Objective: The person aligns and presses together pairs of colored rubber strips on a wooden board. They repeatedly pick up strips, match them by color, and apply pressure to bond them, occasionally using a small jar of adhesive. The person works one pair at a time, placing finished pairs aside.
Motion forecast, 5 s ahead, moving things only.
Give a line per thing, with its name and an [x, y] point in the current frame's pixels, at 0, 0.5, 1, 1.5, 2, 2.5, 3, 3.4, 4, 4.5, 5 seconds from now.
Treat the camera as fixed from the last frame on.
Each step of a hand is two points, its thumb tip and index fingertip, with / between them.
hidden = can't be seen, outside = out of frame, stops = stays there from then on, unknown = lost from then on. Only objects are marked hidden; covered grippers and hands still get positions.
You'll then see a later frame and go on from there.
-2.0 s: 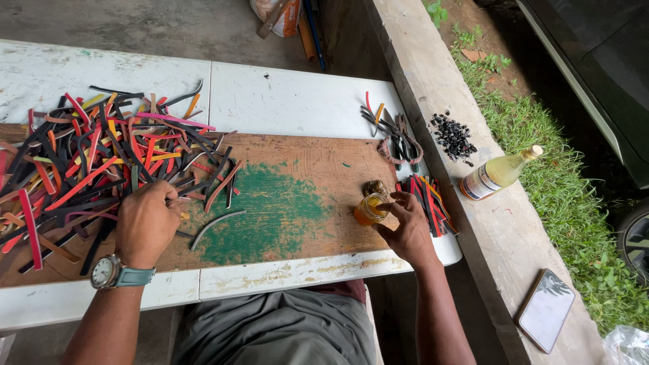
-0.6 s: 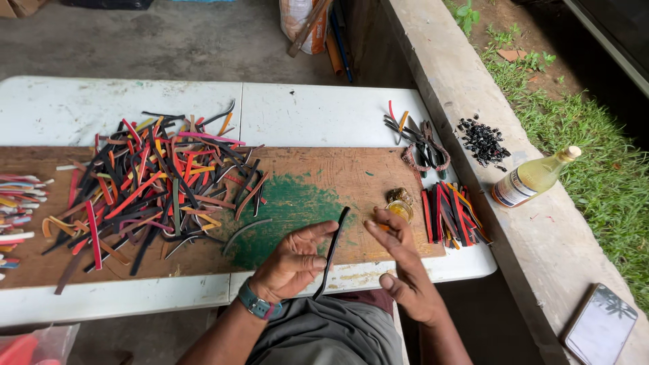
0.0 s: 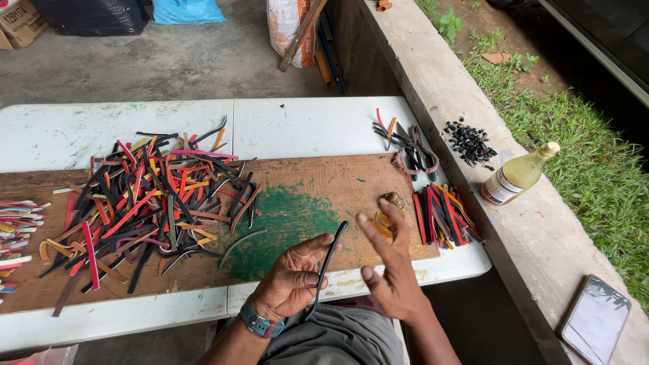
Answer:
black rubber strip: [327, 265] [323, 267] [323, 259] [326, 246] [321, 236] [326, 250] [319, 247] [322, 242] [318, 241] [316, 253] [312, 260]
small glass jar of amber adhesive: [387, 220] [387, 220] [387, 220] [397, 233] [394, 233] [390, 221] stops
left hand: [320, 280]/[331, 238] [317, 278]/[331, 237] [315, 267]/[327, 230] [310, 266]/[321, 243] [303, 254]/[317, 233] [315, 266]/[328, 226] [311, 264]/[322, 221] [310, 272]/[324, 219] [310, 274]/[322, 216] [304, 283]/[317, 226] [301, 287]/[312, 232]
right hand: [360, 271]/[356, 221] [351, 288]/[344, 243] [350, 291]/[347, 257] [407, 245]/[405, 229] [393, 238]/[398, 230] [355, 292]/[340, 232] [342, 311]/[323, 267] [337, 317]/[323, 274] [328, 328]/[321, 291] [331, 307]/[325, 266] [364, 249]/[367, 215]

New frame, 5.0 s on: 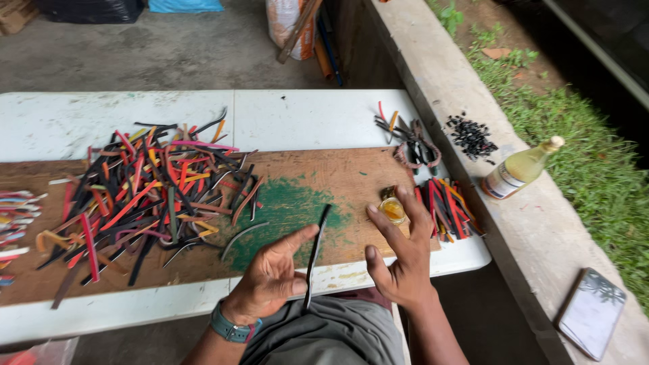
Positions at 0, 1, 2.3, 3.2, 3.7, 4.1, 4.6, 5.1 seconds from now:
black rubber strip: [314, 254] [383, 164] stops
black rubber strip: hidden hidden [243, 169] [326, 237] [331, 256] [327, 257] [328, 257] [323, 254]
left hand: [302, 282]/[314, 227] [369, 183]/[370, 163] [245, 187]/[242, 186] [323, 227]/[325, 213] [329, 251]/[335, 227] [323, 251]/[330, 226] [325, 250]/[331, 225] [319, 247]/[324, 224]
right hand: [367, 245]/[370, 211] [396, 273]/[402, 249] [394, 236]/[395, 210] [384, 256]/[380, 221] [356, 262]/[354, 214] [353, 270]/[347, 226] [355, 274]/[349, 234] [352, 278]/[343, 245]

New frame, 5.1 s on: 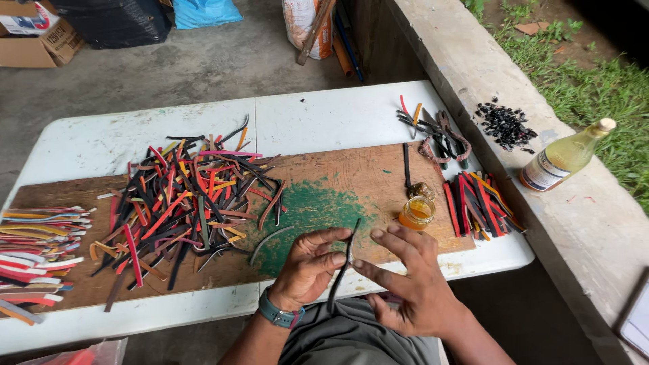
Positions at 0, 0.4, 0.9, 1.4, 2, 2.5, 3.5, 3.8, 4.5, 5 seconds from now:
black rubber strip: [344, 266] [340, 253] [342, 254] [340, 257] [334, 249] [335, 233] [333, 234] [334, 235] [381, 189] [399, 165]
left hand: [339, 259]/[343, 234] [334, 256]/[336, 232] [336, 263]/[343, 229] [336, 262]/[343, 228] [329, 254]/[332, 231] [335, 259]/[337, 220] [329, 271]/[338, 216] [331, 271]/[338, 217] [383, 211]/[384, 176] [392, 184]/[396, 158]
right hand: [374, 291]/[362, 257] [429, 230]/[429, 212] [379, 279]/[370, 230] [364, 294]/[350, 255] [358, 300]/[350, 257] [354, 289]/[359, 234] [355, 308]/[347, 266] [362, 315]/[345, 269] [477, 268]/[471, 228] [509, 258]/[508, 226]

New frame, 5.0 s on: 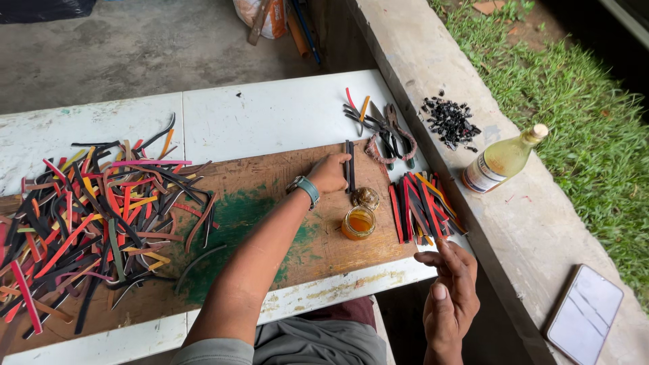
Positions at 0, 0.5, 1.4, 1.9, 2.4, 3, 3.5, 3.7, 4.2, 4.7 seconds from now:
black rubber strip: hidden hidden hidden [194, 176] [196, 205] [267, 276] [265, 291] [262, 287] [260, 288] [258, 282]
small glass jar of amber adhesive: [358, 223] [358, 223] [338, 227] [334, 234] [316, 240] stops
reddish-brown rubber strip: [200, 223] [200, 223] [200, 223] [185, 206] [200, 210] [138, 239] stops
black rubber strip with pale edge: [208, 230] [208, 230] [208, 230] [193, 223] [166, 231] stops
left hand: [343, 184]/[348, 156] [323, 179]/[332, 150] [207, 186]/[214, 184] [181, 180]/[177, 177] [193, 210]/[197, 198] [258, 280]/[270, 245] [259, 294]/[274, 249] [255, 292]/[270, 246] [251, 291]/[266, 244] [249, 290]/[265, 243]
right hand: [440, 281]/[443, 243] [417, 271]/[432, 239] [358, 243]/[361, 216] [356, 247]/[361, 224] [363, 252]/[366, 223] [302, 305]/[287, 245] [297, 300]/[291, 234] [290, 313]/[277, 260] [279, 318]/[264, 266] [270, 338]/[256, 299]

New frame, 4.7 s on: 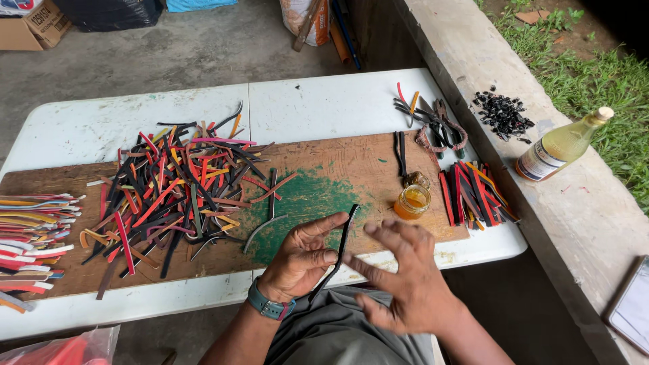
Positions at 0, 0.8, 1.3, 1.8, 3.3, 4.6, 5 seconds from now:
black rubber strip: [340, 253] [339, 235] [346, 241] [338, 230] [341, 222] [390, 166] [387, 161]
left hand: [333, 259]/[344, 219] [330, 249]/[339, 212] [337, 264]/[347, 215] [327, 254]/[335, 208] [333, 259]/[339, 195] [388, 180]/[390, 148] [379, 171]/[385, 147]
right hand: [360, 300]/[349, 262] [355, 313]/[346, 270] [358, 302]/[352, 263] [427, 218]/[428, 206] [367, 320]/[357, 281] [429, 294]/[429, 259] [429, 287]/[433, 251]

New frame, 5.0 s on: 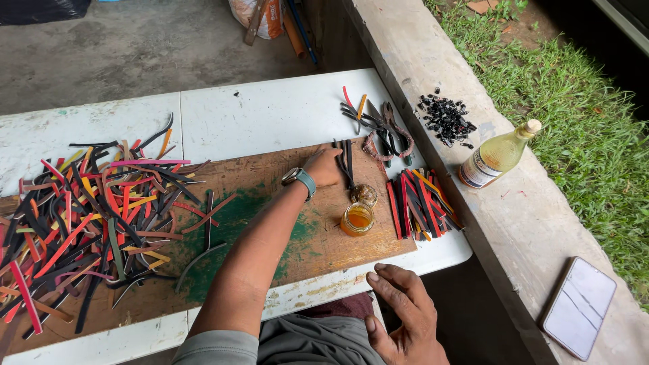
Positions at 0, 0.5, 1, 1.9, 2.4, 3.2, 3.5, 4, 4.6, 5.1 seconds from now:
black rubber strip: hidden hidden hidden hidden hidden hidden hidden [191, 178] [264, 252] [274, 282]
left hand: [332, 175]/[339, 148] [359, 173]/[332, 139] [346, 184]/[353, 175] [335, 187]/[339, 190] [329, 198]/[330, 193] [171, 200]/[176, 191] [193, 188]/[201, 182] [191, 182]/[186, 172] [256, 252]/[260, 226] [266, 283]/[276, 243]
right hand: [368, 315]/[373, 276] [367, 307]/[371, 273] [383, 290]/[390, 258] [361, 178]/[355, 144] [367, 169]/[364, 142] [363, 244]/[363, 218] [363, 242]/[367, 219] [365, 244]/[365, 207] [334, 289]/[327, 241] [294, 307]/[291, 241]

